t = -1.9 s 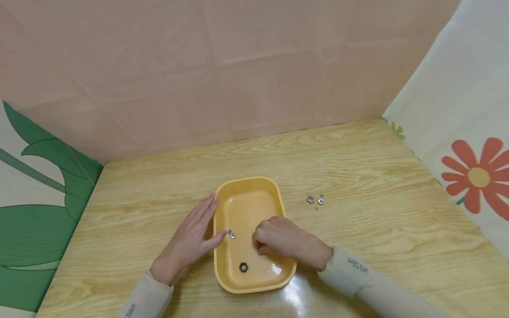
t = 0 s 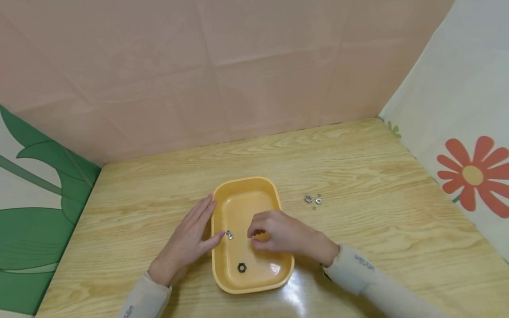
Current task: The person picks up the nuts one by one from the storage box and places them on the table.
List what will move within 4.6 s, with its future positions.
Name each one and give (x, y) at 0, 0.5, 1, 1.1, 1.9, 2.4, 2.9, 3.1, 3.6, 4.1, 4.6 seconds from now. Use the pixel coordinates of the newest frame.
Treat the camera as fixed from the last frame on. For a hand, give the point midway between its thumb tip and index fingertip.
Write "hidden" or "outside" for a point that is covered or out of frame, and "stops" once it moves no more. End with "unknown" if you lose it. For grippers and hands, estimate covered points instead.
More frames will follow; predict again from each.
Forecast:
tiny silver nut: hidden (259, 228) (265, 224) (266, 223) (281, 213) (291, 208) (300, 205) (302, 205) hidden hidden hidden
right hand: (260, 241) (269, 231) (276, 226) (276, 225) (290, 215) (302, 210) (310, 207) (313, 207) (318, 207) (321, 207) (322, 207)

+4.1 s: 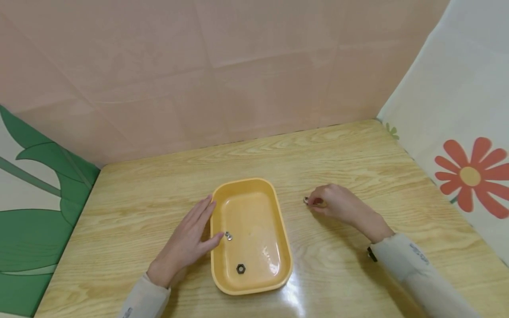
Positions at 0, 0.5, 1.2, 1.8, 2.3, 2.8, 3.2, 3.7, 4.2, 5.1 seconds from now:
right hand: (320, 208) (321, 208) (323, 200) (322, 196) (320, 195) (314, 184) (299, 188) (284, 196) (274, 201) (253, 212)

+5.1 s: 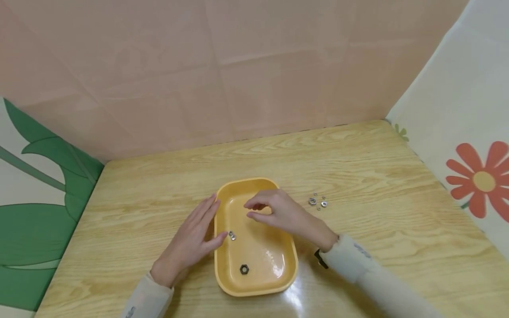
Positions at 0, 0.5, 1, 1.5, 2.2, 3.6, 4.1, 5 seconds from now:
right hand: (255, 212) (247, 218) (241, 223) (238, 230) (240, 237) (242, 242) (246, 239) (244, 236)

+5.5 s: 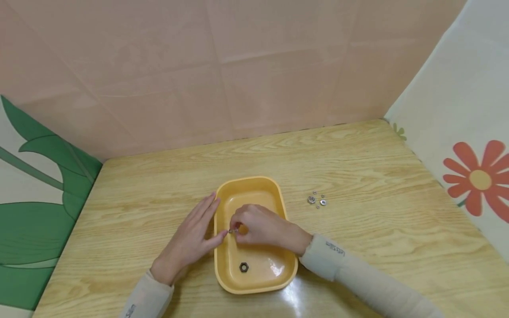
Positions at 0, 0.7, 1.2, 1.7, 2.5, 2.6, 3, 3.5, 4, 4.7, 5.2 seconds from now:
medium silver nut: (235, 231) (240, 228) (244, 221) (251, 216) (267, 206) (268, 205) (278, 201) (288, 197) (301, 191) (316, 190) (323, 192)
right hand: (243, 234) (249, 229) (252, 224) (259, 219) (275, 209) (277, 208) (286, 204) (297, 198) (311, 193) (325, 191) (332, 193)

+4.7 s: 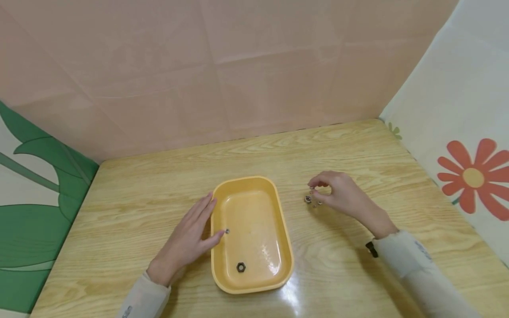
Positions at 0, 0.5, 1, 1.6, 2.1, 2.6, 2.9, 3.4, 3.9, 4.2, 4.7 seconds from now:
medium silver nut: (312, 189) (319, 191) (324, 193) (325, 195) (325, 196) (325, 196) (325, 196) hidden hidden hidden hidden
right hand: (321, 190) (328, 192) (332, 195) (335, 197) (335, 198) (335, 198) (335, 198) (333, 193) (321, 190) (312, 191) (301, 194)

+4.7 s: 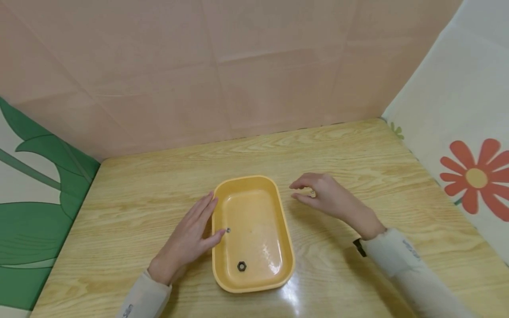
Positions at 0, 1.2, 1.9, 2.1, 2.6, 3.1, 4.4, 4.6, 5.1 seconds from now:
right hand: (301, 193) (267, 207) (252, 213) (248, 215) (242, 220) (241, 225) (237, 232) stops

